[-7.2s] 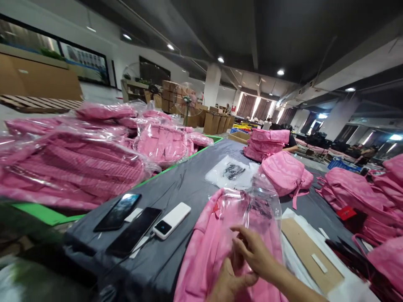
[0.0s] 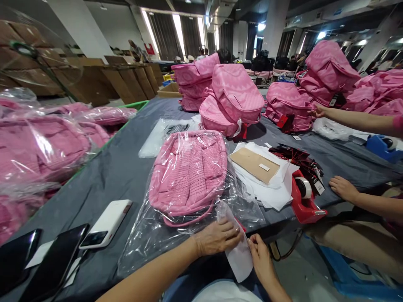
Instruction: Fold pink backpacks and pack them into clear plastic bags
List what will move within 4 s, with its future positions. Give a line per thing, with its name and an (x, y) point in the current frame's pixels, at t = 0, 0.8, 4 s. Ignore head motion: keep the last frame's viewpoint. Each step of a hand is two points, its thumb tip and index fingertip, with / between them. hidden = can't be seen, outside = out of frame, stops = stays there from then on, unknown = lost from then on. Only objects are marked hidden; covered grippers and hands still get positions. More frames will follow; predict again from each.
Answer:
clear plastic bag: (188, 191) (186, 192) (199, 198)
left hand: (234, 240)/(241, 236) (232, 245)/(242, 239) (115, 264)/(126, 271)
right hand: (248, 238)/(249, 247) (248, 243)/(248, 250) (263, 212)/(266, 213)

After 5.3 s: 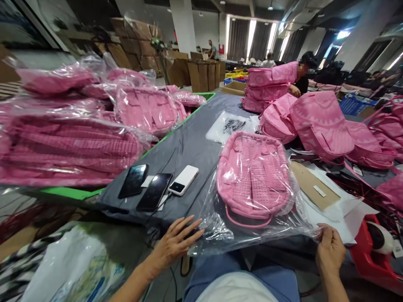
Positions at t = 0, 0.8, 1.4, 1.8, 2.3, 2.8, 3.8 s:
pink backpack: (253, 174) (253, 174) (252, 177) (251, 176) (250, 177) (243, 177) (250, 176)
clear plastic bag: (252, 193) (252, 191) (252, 188) (250, 186) (249, 186) (245, 185) (248, 183)
left hand: (190, 239)/(202, 234) (239, 236)/(237, 219) (236, 203)/(235, 208) (239, 203)/(234, 210) (239, 204)/(233, 211) (236, 203)/(231, 205) (239, 202)/(234, 208)
right hand: (327, 225)/(317, 225) (320, 225)/(313, 227) (324, 222)/(315, 221) (312, 215)/(311, 221) outside (400, 265)/(394, 271) (267, 218)/(276, 222)

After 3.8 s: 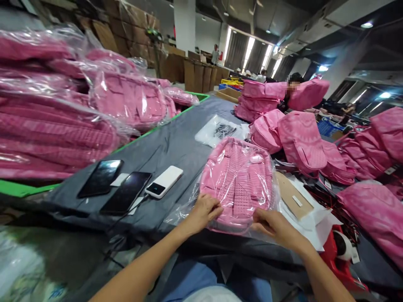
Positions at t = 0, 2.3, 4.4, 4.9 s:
left hand: (223, 208)/(218, 213) (211, 204)/(204, 204) unknown
right hand: (250, 225)/(259, 229) (364, 278)/(365, 291) unknown

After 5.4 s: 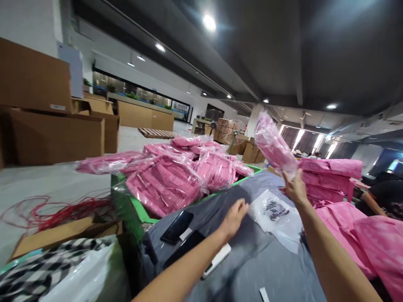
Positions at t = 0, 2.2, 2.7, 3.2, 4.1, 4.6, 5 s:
pink backpack: (383, 250) hidden outside outside outside outside outside

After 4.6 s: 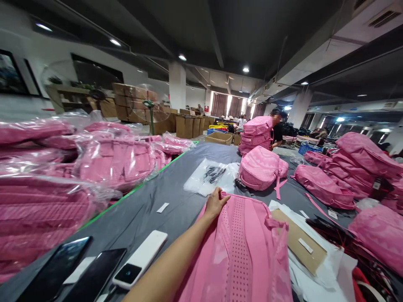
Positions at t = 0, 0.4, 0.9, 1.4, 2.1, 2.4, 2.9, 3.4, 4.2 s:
pink backpack: (239, 252) (240, 248) (239, 246) (232, 268) (233, 259) (236, 240) (234, 253) (231, 269) (233, 260)
left hand: (230, 194)/(222, 194) (246, 204)/(246, 201) (259, 209)/(264, 210) unknown

